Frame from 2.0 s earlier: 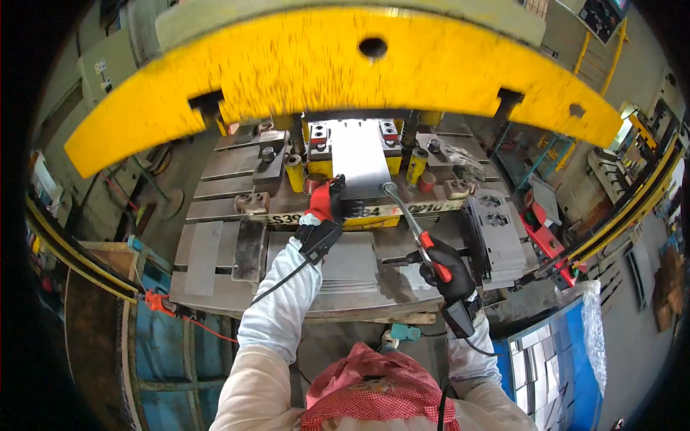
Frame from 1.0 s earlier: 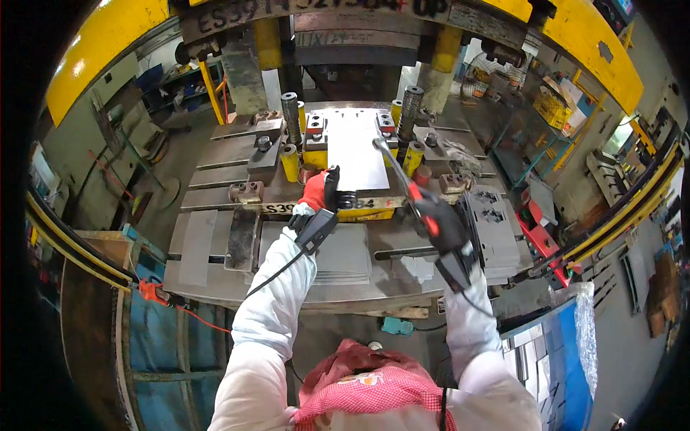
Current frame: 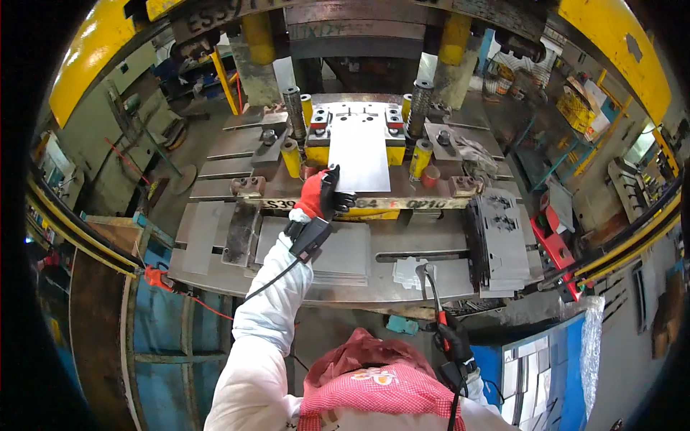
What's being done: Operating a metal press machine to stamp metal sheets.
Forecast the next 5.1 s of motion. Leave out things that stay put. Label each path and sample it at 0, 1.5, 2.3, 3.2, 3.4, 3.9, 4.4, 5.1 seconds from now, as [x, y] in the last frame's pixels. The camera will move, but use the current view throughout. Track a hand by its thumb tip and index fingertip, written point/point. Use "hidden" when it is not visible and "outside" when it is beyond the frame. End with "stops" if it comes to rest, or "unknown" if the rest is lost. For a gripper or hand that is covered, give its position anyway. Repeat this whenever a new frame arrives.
red-handled magnetic pickup tool: [439, 309] [431, 312] [414, 333] [411, 335] [411, 336] [412, 335] [393, 143] [447, 305]
rectangular metal sheet: [358, 150] [359, 130] stops
small stamped metal plate: hidden hidden hidden hidden hidden hidden [348, 113] [425, 259]
left hand: [336, 167]/[345, 173] [312, 168]/[315, 163] [241, 302]/[225, 284] [237, 300]/[224, 281] [236, 298]/[224, 280] [235, 297]/[223, 279] [238, 297]/[225, 279] [359, 192]/[353, 168]
right hand: [441, 326]/[438, 314] [437, 334]/[428, 320] [417, 356]/[407, 348] [415, 356]/[406, 345] [412, 358]/[405, 346] [415, 357]/[408, 345] [407, 168]/[395, 159] [452, 326]/[448, 309]

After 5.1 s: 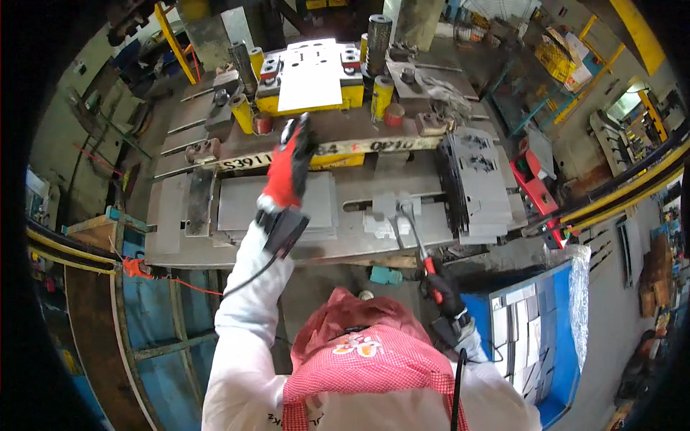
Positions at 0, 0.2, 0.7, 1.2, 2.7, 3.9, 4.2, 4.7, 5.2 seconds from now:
red-handled magnetic pickup tool: [424, 254] [411, 256] [408, 239] [384, 196] [404, 245] [417, 298] [417, 295] [416, 304] [397, 237]
rectangular metal sheet: [310, 75] [295, 75] [287, 228] [319, 156] [310, 92] [310, 91] [309, 90] [313, 110] [311, 93]
small stamped metal plate: [396, 206] [380, 220] stops
left hand: [313, 140]/[304, 115] [304, 97]/[309, 96] [242, 183]/[257, 164] [232, 89]/[265, 89] [296, 122]/[320, 120] [298, 122]/[316, 120] [297, 121]/[314, 119] [288, 120]/[317, 118] [296, 120]/[315, 119]
right hand: [431, 278]/[426, 259] [419, 278]/[415, 263] [427, 275]/[418, 228] [398, 228]/[382, 203] [414, 272]/[401, 255] [421, 314]/[409, 309] [423, 313]/[410, 310] [420, 322]/[412, 311] [404, 273]/[404, 235]

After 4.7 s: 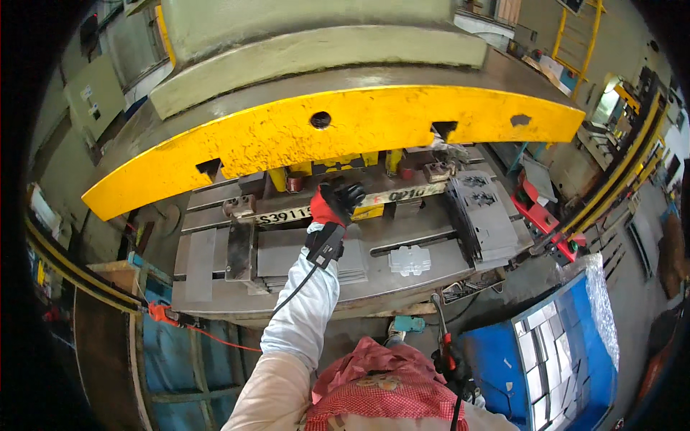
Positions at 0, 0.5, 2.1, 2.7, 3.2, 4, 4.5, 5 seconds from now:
red-handled magnetic pickup tool: [445, 331] [423, 264] [451, 280] [465, 301] [438, 272] [418, 283] [420, 227] [404, 218]
rectangular metal sheet: [339, 169] [335, 155] [482, 208] stops
rectangular metal sheet: [299, 254] [299, 254] [299, 254] [299, 254] [299, 254] [313, 273] [344, 154] [340, 156]
left hand: [319, 178]/[341, 177] [326, 178]/[341, 177] [238, 321]/[217, 304] [408, 278]/[413, 247] [409, 285]/[409, 254] [349, 302]/[344, 288] [330, 197]/[330, 185] [320, 174]/[330, 175]
right hand: [451, 345]/[442, 339] [434, 291]/[428, 264] [458, 298]/[455, 285] [469, 318]/[464, 306] [446, 291]/[440, 272] [441, 302]/[422, 281] [442, 247]/[418, 236] [425, 234]/[406, 226]

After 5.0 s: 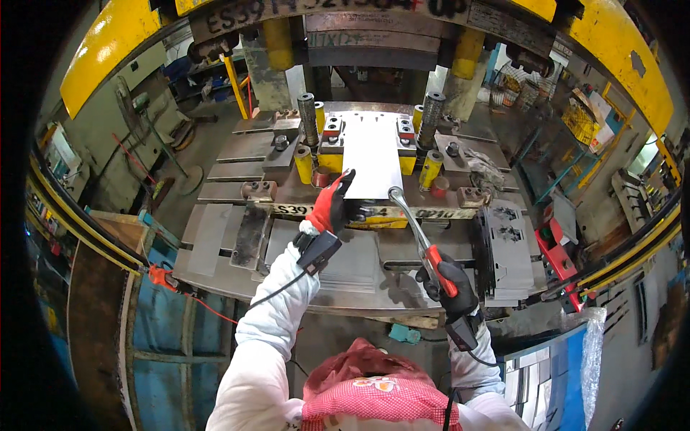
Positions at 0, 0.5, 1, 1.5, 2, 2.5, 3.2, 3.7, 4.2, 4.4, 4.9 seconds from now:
red-handled magnetic pickup tool: [427, 242] [425, 243] [426, 244] [420, 242] [427, 243] [417, 242] [396, 140] [451, 301] [436, 308] [434, 300] [431, 281]
rectangular metal sheet: [373, 157] [370, 157] [377, 156] [367, 155] [375, 155] [366, 162] [372, 156] [366, 157] [367, 156] [368, 146] [366, 142]
small stamped metal plate: hidden hidden hidden hidden hidden hidden [371, 123] [424, 254] [419, 282] stops
left hand: [349, 175]/[359, 178] [349, 180]/[359, 182] [353, 179]/[362, 188] [352, 183]/[355, 182] [350, 178]/[358, 180] [347, 178]/[356, 178] [346, 177]/[357, 187] [345, 177]/[353, 179] [343, 181]/[353, 187] [348, 166]/[360, 172] [347, 158]/[357, 163]
right hand: [445, 266]/[426, 250] [443, 264]/[424, 251] [442, 267]/[426, 252] [438, 267]/[421, 252] [439, 268]/[423, 251] [434, 265]/[419, 250] [408, 148]/[398, 149] [460, 323]/[456, 302] [445, 329]/[441, 312] [445, 322]/[437, 304] [443, 306]/[431, 286]

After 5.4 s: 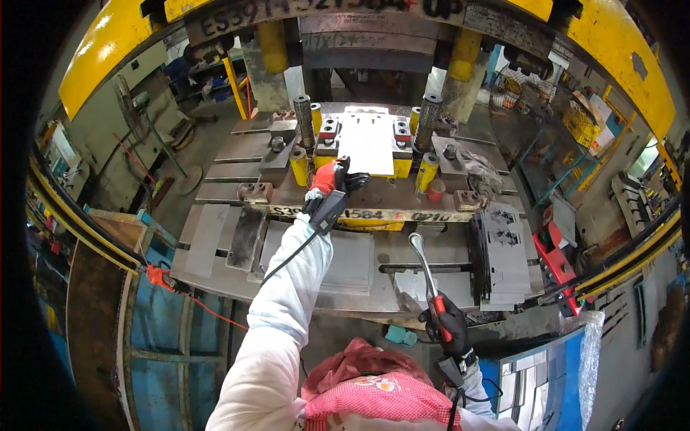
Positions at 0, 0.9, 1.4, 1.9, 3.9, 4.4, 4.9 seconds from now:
red-handled magnetic pickup tool: [433, 290] [418, 328] [423, 339] [418, 346] [455, 281] [448, 316] [420, 313]
rectangular metal sheet: [365, 140] [368, 141] [368, 141] [368, 141] [368, 141] [364, 139] [354, 279]
small stamped metal plate: hidden hidden hidden hidden [414, 225] [415, 285] [415, 285]
left hand: [346, 154]/[357, 161] [251, 310]/[238, 285] [247, 307]/[238, 285] [244, 305]/[238, 284] [336, 247]/[326, 221] [373, 185]/[367, 178] [314, 225]/[326, 212]
right hand: [444, 315]/[433, 295] [424, 352]/[415, 339] [429, 362]/[420, 350] [421, 368]/[413, 355] [461, 303]/[453, 280] [452, 337]/[451, 318] [435, 335]/[432, 298]

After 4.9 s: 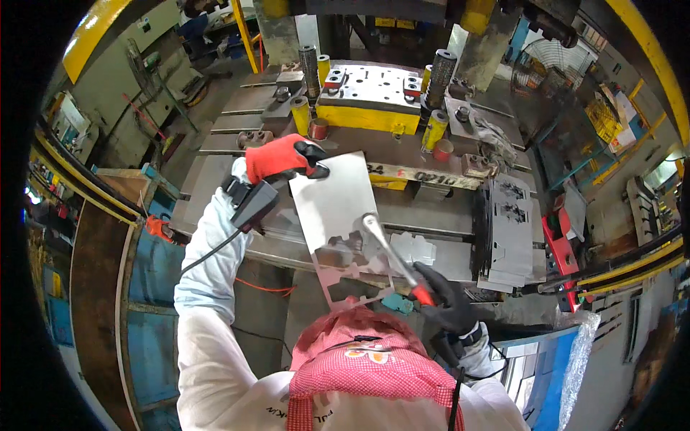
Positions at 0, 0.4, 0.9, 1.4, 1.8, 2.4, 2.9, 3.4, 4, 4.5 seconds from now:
red-handled magnetic pickup tool: [411, 279] [416, 250] [402, 126] [436, 153] [429, 309] [426, 327] [426, 320] [420, 325] [408, 96] [449, 273]
rectangular metal sheet: [342, 233] [366, 204] [368, 110] [364, 112] [368, 109] [369, 111] [369, 109] [371, 112] [374, 108] [300, 157]
small stamped metal plate: hidden hidden hidden hidden hidden hidden hidden hidden [376, 74] [414, 209]
left hand: [306, 173]/[321, 161] [319, 107]/[345, 114] [347, 144]/[374, 147] [350, 141]/[374, 143] [355, 138]/[379, 142] [357, 138]/[378, 141] [357, 139]/[377, 141] [355, 136]/[378, 142] [359, 137]/[380, 142] [267, 200]/[280, 183]
right hand: [423, 305]/[425, 264] [420, 281]/[415, 245] [414, 141]/[403, 141] [441, 175]/[435, 161] [432, 332]/[426, 317] [426, 349]/[420, 338] [423, 343]/[419, 331] [419, 348]/[416, 331] [423, 117]/[416, 109] [454, 297]/[449, 275]

